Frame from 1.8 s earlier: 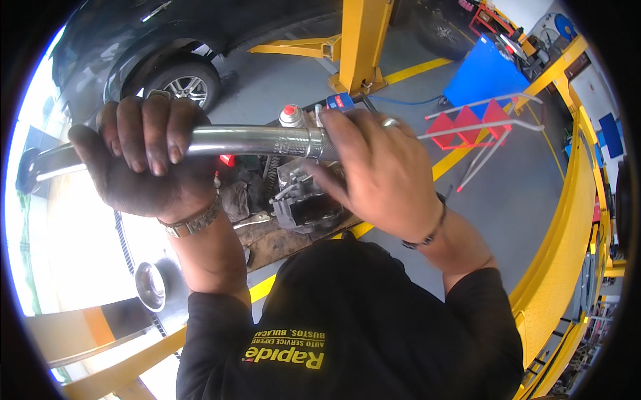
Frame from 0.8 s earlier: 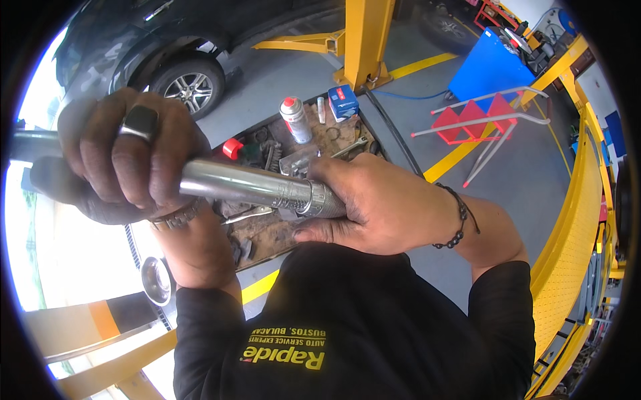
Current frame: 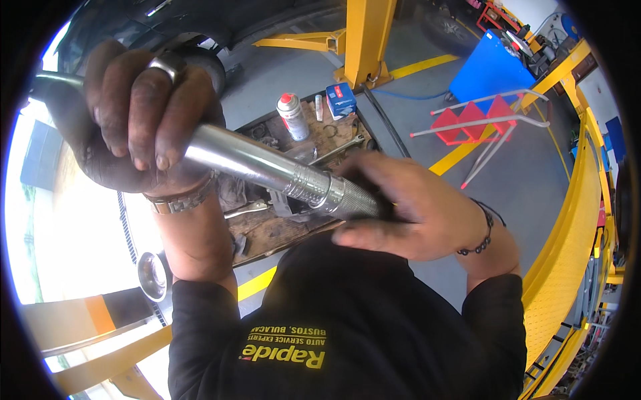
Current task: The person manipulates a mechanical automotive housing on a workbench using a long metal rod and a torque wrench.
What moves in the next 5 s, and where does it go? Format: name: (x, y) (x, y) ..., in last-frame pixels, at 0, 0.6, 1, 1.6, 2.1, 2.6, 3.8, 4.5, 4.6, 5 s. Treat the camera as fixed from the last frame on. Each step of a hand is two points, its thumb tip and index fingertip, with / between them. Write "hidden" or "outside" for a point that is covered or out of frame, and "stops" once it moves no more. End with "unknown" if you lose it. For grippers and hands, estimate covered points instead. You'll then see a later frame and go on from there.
chrome torque wrench: (225, 152) (244, 142) (261, 174) (271, 214) (266, 151) (393, 147) (396, 201) (393, 220) (393, 218) (393, 224)
dark metal brake caliper housing: (295, 208) (295, 208) (295, 208) (295, 208) (295, 208) (314, 197) (289, 192) (288, 207) stops
left hand: (51, 102)/(88, 120) (43, 101)/(84, 117) (34, 158)/(84, 165) (48, 224)/(103, 227) (221, 120)/(255, 140) (324, 185)/(309, 167) (269, 193)/(271, 197) (295, 230)/(272, 226) (308, 240)/(281, 215) (318, 245)/(301, 207)
right hand: (342, 243)/(339, 186) (426, 227)/(440, 201) (457, 197)/(420, 208) (455, 231)/(437, 196) (370, 183)/(364, 155) (411, 203)/(417, 206) (424, 218)/(432, 215) (422, 216)/(424, 206) (421, 215)/(423, 205) (420, 223)/(422, 214)

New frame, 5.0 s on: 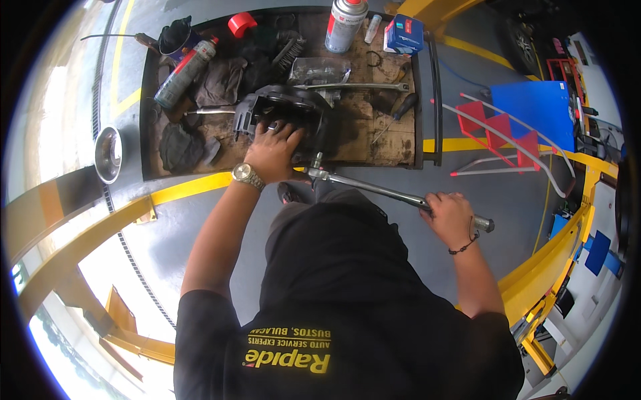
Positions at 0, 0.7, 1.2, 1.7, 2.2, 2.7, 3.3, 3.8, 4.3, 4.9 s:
chrome torque wrench: (396, 195) (404, 203) (418, 183) (409, 177) (388, 187) (424, 179) (442, 162) (447, 164) (451, 167) (421, 162)
left hand: (303, 180)/(299, 128) (304, 174)/(302, 125) (307, 166)/(301, 122) (284, 91)/(264, 79) (282, 102)/(263, 86) (285, 98)/(266, 83) (280, 99)/(262, 83) (254, 99)/(247, 85) (278, 100)/(261, 85) (290, 104)/(267, 85)
right hand: (423, 210)/(431, 204) (429, 219)/(436, 216) (464, 198)/(473, 194) (462, 205)/(479, 193) (437, 202)/(454, 194) (477, 200)/(496, 192) (474, 181)/(488, 159) (457, 145)/(460, 133) (478, 138)/(485, 111) (473, 148)/(493, 114)

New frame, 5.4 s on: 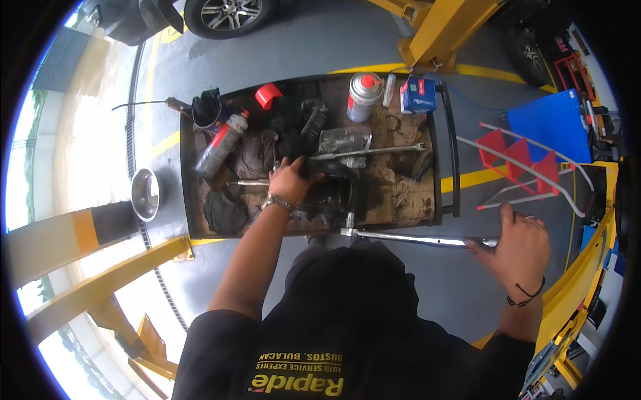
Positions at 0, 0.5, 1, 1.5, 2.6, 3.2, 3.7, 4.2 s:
chrome torque wrench: (426, 240) (427, 238) (419, 245) (422, 247) (429, 246) (411, 247) (414, 244) (403, 248)
left hand: (322, 175)/(300, 155) (317, 175)/(298, 156) (308, 181)/(296, 162) stops
right hand: (475, 241)/(506, 211) (477, 237)/(503, 207) (471, 238)/(488, 213) (470, 261)/(488, 249) (475, 257)/(498, 243) (451, 253)/(466, 241) (454, 253)/(468, 246) (439, 255)/(451, 251)

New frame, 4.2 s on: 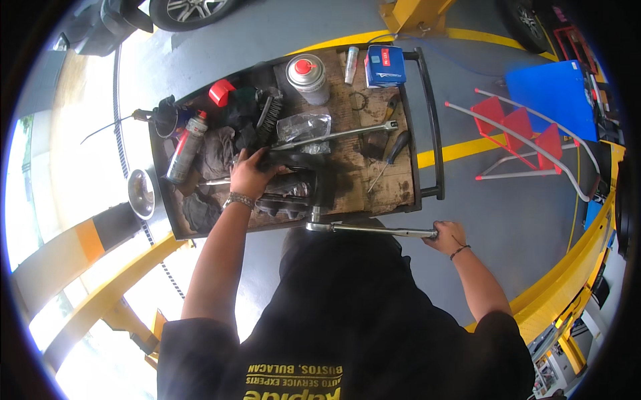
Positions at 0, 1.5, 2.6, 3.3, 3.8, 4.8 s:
chrome torque wrench: (386, 231) (401, 253) (405, 250) (400, 248) (397, 245) (381, 243)
dark metal brake caliper housing: (290, 186) (284, 181) (289, 185) (285, 181) (287, 179) (301, 277)
left hand: (279, 169)/(264, 148) (302, 215)/(294, 209) (261, 178)/(262, 154) (262, 176)/(263, 152) (263, 174)/(266, 152) (305, 260)/(284, 228)
right hand: (425, 238)/(438, 234) (458, 274)/(473, 260) (476, 266)/(485, 258) (462, 261)/(471, 254) (448, 256)/(455, 249) (413, 268)/(427, 263)

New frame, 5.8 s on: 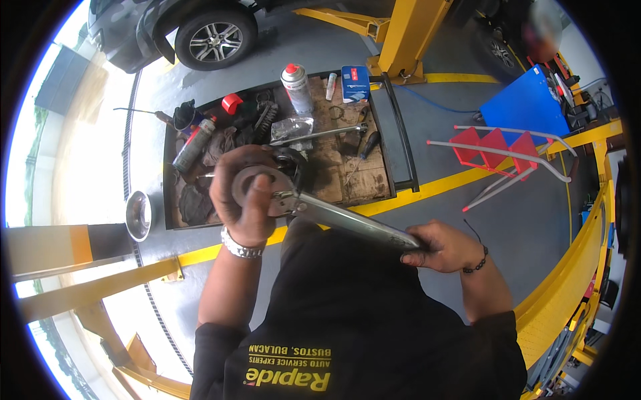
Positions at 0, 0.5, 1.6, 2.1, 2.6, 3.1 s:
chrome torque wrench: (356, 224) (386, 229) (351, 245) (358, 262) (376, 258) (302, 180)
dark metal brake caliper housing: (288, 165) (288, 165) (243, 160) (255, 164) (252, 175) (177, 232)
left hand: (265, 180)/(258, 151) (314, 230)/(304, 198) (261, 197)/(275, 169) (276, 202)/(292, 181) (242, 201)/(269, 177) (192, 271)/(196, 250)
right hand: (401, 264)/(405, 250) (391, 239)/(397, 243) (344, 249)/(358, 249) (347, 265)/(363, 263) (362, 259)/(377, 260) (282, 188)/(284, 184)

